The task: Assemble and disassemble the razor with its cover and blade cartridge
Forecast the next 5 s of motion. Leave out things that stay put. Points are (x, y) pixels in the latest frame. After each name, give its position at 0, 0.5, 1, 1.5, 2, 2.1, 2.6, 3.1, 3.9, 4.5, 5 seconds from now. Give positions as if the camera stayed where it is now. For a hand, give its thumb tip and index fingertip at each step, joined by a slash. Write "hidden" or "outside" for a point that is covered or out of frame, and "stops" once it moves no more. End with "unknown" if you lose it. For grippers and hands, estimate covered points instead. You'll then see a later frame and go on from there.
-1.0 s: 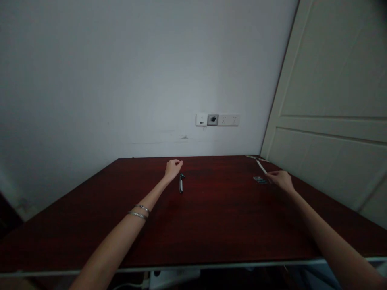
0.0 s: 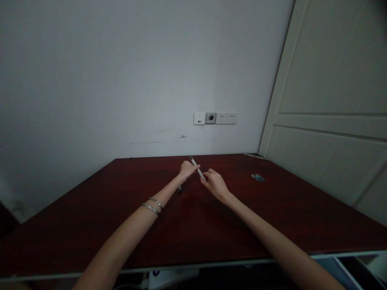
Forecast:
white toothbrush: (197, 168) (192, 178) (191, 186) stops
clear case with green blade cartridge: (258, 177) (258, 177) (258, 177) (258, 177) (258, 177) (258, 177) (258, 177) (256, 172) (198, 179) stops
left hand: (199, 165)/(196, 172) (192, 174)/(190, 175) (192, 181)/(191, 182) (192, 181)/(190, 182) (178, 167)/(175, 172) (173, 165)/(171, 170) (167, 166)/(166, 170) (167, 167)/(167, 172) (171, 168)/(171, 174) (171, 167)/(171, 174) (165, 175)/(157, 173)
right hand: (202, 178)/(202, 179) (197, 183)/(200, 185) (199, 182)/(202, 187) (203, 179)/(206, 183) (252, 174)/(254, 164) (256, 178)/(258, 166) (258, 181)/(258, 166) (252, 175)/(258, 162) (196, 187)/(196, 168) (196, 185)/(197, 169) (214, 173)/(212, 169)

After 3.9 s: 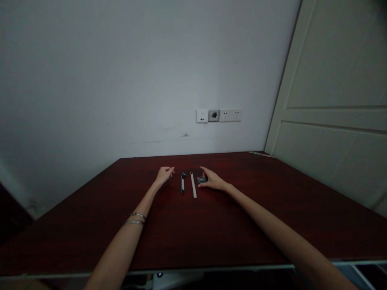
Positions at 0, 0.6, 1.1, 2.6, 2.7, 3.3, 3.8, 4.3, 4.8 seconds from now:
black and silver razor handle: (183, 184) (183, 184) (183, 184) (183, 184) (183, 184) (183, 184) (183, 183) (182, 180) (185, 171)
dark green razor head: (184, 175) (184, 175) (184, 175) (184, 175) (184, 175) (184, 175) (184, 175) (184, 172) (188, 161)
left hand: (174, 167)/(174, 173) (174, 167)/(175, 173) (168, 174)/(160, 172) unknown
right hand: (199, 186)/(200, 167) (200, 185)/(200, 169) (218, 172)/(216, 168) (220, 174)/(217, 171) (220, 174)/(217, 171) (220, 174)/(217, 171) (220, 174)/(217, 172) (219, 174)/(217, 172) (194, 166)/(192, 164)

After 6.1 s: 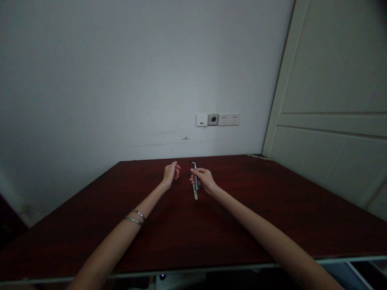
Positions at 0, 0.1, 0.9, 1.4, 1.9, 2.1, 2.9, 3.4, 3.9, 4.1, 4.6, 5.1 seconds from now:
black and silver razor handle: (196, 176) (196, 177) (194, 183) (194, 186) (195, 186) (195, 186) (196, 182) (196, 181) (201, 173) (199, 166) (196, 170) (185, 166)
dark green razor head: (192, 163) (190, 163) (189, 171) (188, 174) (188, 175) (188, 177) (180, 181) stops
left hand: (177, 162)/(180, 169) (178, 162)/(181, 167) (184, 163)/(196, 166) (186, 164)/(199, 167) (186, 165)/(200, 169) (185, 165)/(199, 169) (177, 168)/(185, 171) (178, 166)/(183, 169) (183, 167)/(186, 168) (187, 173)/(189, 171) (200, 178)/(200, 173) (189, 169)/(189, 167)
right hand: (191, 169)/(194, 173) (190, 171)/(193, 174) (190, 173)/(192, 181) (192, 175)/(190, 185) (192, 174)/(192, 185) (191, 174)/(192, 184) (193, 171)/(192, 182) (194, 170)/(192, 181) (200, 166)/(197, 166) (197, 167)/(198, 166) (194, 170)/(194, 169) (199, 176)/(197, 174)

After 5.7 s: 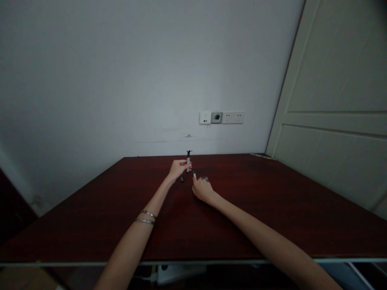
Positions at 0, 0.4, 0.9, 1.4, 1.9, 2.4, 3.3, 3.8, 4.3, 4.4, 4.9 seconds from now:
black and silver razor handle: (188, 163) (189, 162) (185, 166) (190, 170) (189, 170) (190, 170) (194, 169) (193, 168) (188, 164) (190, 166) (195, 169)
white toothbrush: (195, 179) (194, 177) (209, 164) (214, 169) (210, 159) (209, 169) (208, 167) (209, 168) (213, 169) (211, 166) (206, 166)
left hand: (192, 165)/(192, 164) (192, 165)/(192, 164) (191, 169)/(189, 167) (195, 176)/(194, 172) (191, 174)/(192, 173) (191, 175)/(193, 172) (195, 174)/(197, 171) (194, 173)/(196, 169) (191, 169)/(192, 168) (191, 170)/(193, 169) (194, 174)/(197, 172)
right hand: (194, 186)/(194, 181) (195, 186)/(194, 178) (206, 165)/(204, 162) (213, 174)/(211, 172) (216, 164)/(209, 157) (216, 168)/(208, 163) (223, 170)/(213, 164) (221, 172)/(212, 165) (223, 172)/(214, 165) (222, 170)/(213, 163) (220, 172)/(212, 164)

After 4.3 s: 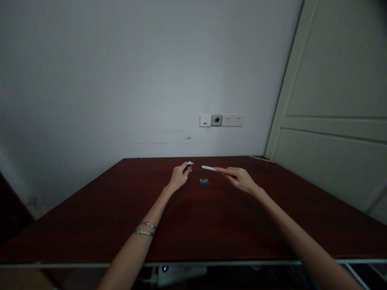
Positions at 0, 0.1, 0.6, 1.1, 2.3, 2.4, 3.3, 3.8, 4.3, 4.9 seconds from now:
black and silver razor handle: (188, 166) (190, 167) (195, 171) (194, 169) (194, 174) (190, 173) (195, 178) (196, 175) stops
white toothbrush: (216, 170) (215, 167) (213, 167) (210, 167) (206, 164) (214, 166) (210, 166) (215, 162) (209, 171) (203, 177)
left hand: (191, 171)/(192, 170) (191, 172)/(193, 170) (194, 176)/(197, 174) (194, 174)/(196, 172) (198, 177)/(196, 177) (196, 176)/(194, 176) (199, 184)/(198, 183) (202, 180)/(201, 177) (201, 180)/(201, 177) (199, 178)/(199, 175)
right hand: (223, 174)/(214, 167) (221, 172)/(213, 165) (220, 173)/(211, 166) (218, 174)/(210, 166) (215, 170)/(207, 163) (219, 170)/(211, 163) (215, 171)/(209, 164) (219, 167)/(213, 160) (211, 180)/(207, 169) (206, 189)/(201, 174)

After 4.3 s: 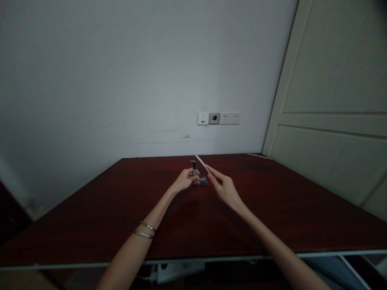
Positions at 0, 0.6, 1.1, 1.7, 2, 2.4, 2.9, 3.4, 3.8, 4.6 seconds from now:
white toothbrush: (207, 169) (201, 175) (203, 175) (201, 166) (204, 166) (201, 160) (200, 161) (201, 166) (201, 167) (203, 174)
left hand: (200, 178)/(200, 175) (197, 176)/(198, 173) (199, 176)/(200, 174) (201, 174)/(199, 172) (202, 175)/(199, 174) (199, 171)/(197, 171) (199, 172)/(197, 172) (200, 174)/(198, 173) (198, 173)/(197, 172) (193, 173)/(194, 168)
right hand: (209, 178)/(205, 167) (204, 187)/(200, 172) (207, 187)/(204, 171) (204, 179)/(203, 165) (205, 178)/(205, 164) (203, 170)/(203, 155) (203, 175)/(201, 160) (205, 177)/(203, 163) (204, 178)/(202, 164) (206, 188)/(204, 174)

